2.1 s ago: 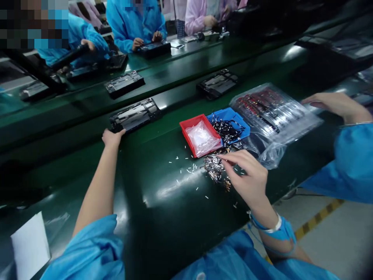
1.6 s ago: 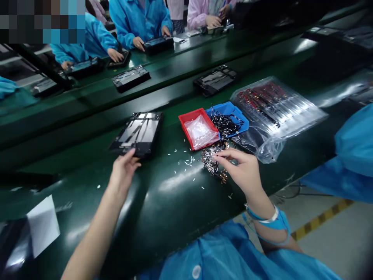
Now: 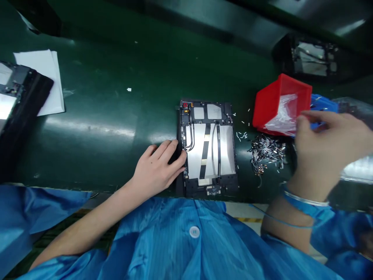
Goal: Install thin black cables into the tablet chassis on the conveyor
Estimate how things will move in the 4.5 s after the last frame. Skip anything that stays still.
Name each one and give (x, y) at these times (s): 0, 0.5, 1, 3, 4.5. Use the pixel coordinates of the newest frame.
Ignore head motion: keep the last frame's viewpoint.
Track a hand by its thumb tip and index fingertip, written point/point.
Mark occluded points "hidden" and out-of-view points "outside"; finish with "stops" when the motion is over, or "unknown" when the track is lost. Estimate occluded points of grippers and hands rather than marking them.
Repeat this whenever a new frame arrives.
black tablet chassis with silver panels: (208, 149) (208, 149) (208, 149) hidden outside
left hand: (182, 165)/(183, 153) (186, 173)/(189, 152) (188, 175)/(192, 155) unknown
right hand: (299, 119)/(291, 112) (192, 125)/(196, 126) (192, 125)/(194, 127) (337, 146)/(330, 141) (302, 134)/(294, 137)

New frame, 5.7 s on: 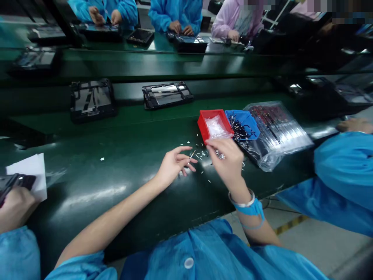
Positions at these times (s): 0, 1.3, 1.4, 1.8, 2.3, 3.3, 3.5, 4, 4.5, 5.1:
black tablet chassis with silver panels: (168, 95) (157, 91) (157, 91) (161, 91) (179, 171) (182, 174) stops
thin black cable: (195, 152) (203, 147) (203, 147) (203, 146) (196, 158) (167, 172) stops
left hand: (192, 159)/(192, 149) (138, 110)/(132, 101) unknown
right hand: (211, 144)/(204, 142) (210, 144)/(205, 143) (209, 145)/(204, 144) (211, 145)/(205, 145) (197, 155)/(200, 151) (167, 170)/(165, 163) (168, 169)/(164, 162) (167, 168)/(166, 164) (166, 165)/(168, 166) (165, 164)/(168, 164)

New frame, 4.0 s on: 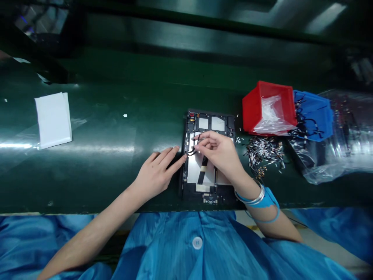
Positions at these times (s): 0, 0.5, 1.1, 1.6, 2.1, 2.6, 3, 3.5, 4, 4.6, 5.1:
thin black cable: (195, 149) (195, 148) (195, 147) (195, 145) (194, 144) (194, 142) stops
left hand: (170, 165)/(185, 156) (172, 165)/(185, 156) (183, 169)/(191, 155) (190, 176)/(193, 158) (195, 177)/(193, 161) (196, 177)/(195, 159) (200, 160)/(199, 143) (193, 173)/(198, 158) (194, 175)/(197, 158) (199, 169)/(200, 156) (196, 172)/(199, 159)
right hand: (196, 145)/(195, 141) (196, 141)/(198, 144) (195, 140)/(197, 141) (194, 139)/(196, 141) (195, 139)/(195, 143) (195, 137)/(194, 138) (227, 138)/(222, 132) (203, 135)/(199, 133) (199, 131)/(203, 132) (199, 131)/(198, 132) (198, 128)/(197, 129)

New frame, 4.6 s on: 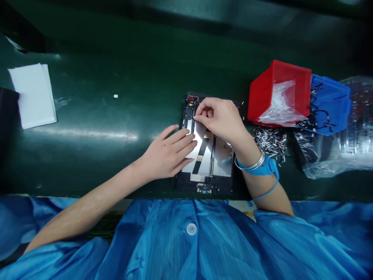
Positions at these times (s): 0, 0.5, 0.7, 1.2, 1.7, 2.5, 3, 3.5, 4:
left hand: (194, 158)/(197, 144) (191, 161)/(195, 148) (191, 161)/(195, 148) (191, 161)/(194, 148) (191, 161)/(194, 148) (191, 162)/(195, 148) (182, 163)/(194, 145) (176, 163)/(182, 145) (178, 163)/(182, 146)
right hand: (197, 117)/(196, 118) (196, 114)/(195, 115) (204, 124)/(195, 119) (201, 122)/(194, 119) (197, 117)/(197, 119) (202, 133)/(192, 125) (242, 149)/(235, 137) (231, 162)/(236, 148) (196, 153)/(190, 142)

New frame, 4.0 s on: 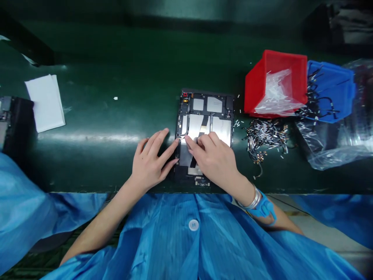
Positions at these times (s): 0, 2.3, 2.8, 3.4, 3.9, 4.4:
black tablet chassis with silver panels: (205, 139) (140, 3) outside stops
thin black cable: hidden (296, 168) (258, 157) (195, 127) (208, 129) (221, 130)
small clear plastic bag of black parts: (321, 146) (321, 146) (321, 146) (323, 142) (311, 139) (313, 138)
left hand: (175, 157)/(178, 141) (145, 43)/(122, 13) (230, 164)/(257, 162) (231, 181)/(244, 173) (202, 119)/(197, 120) (216, 134)/(216, 127)
right hand: (192, 147)/(186, 137) (289, 170)/(288, 176) (261, 169)/(252, 170) (327, 162)/(318, 154) (306, 156)/(304, 150) (306, 153)/(299, 152)

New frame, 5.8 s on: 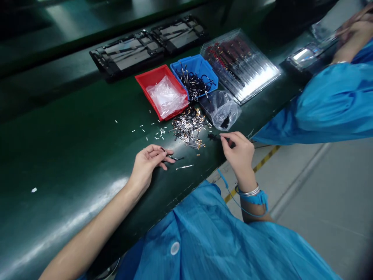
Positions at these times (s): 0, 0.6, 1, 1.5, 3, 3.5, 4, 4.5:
thin black cable: (171, 156) (176, 160) (181, 158) (185, 154) (166, 157) (163, 165) (162, 162) (156, 161)
left hand: (171, 152)/(164, 152) (173, 179)/(180, 165) (181, 176)/(182, 160) (185, 183)/(186, 162) (158, 160)/(164, 153) (162, 162)/(165, 155) (161, 167)/(165, 160) (149, 162)/(159, 159)
right hand: (223, 137)/(218, 137) (218, 140)/(215, 144) (220, 141)/(220, 144) (193, 150)/(191, 153) (178, 161)/(180, 161) (172, 157)/(174, 160) (174, 162)/(176, 164) (170, 163)/(171, 164)

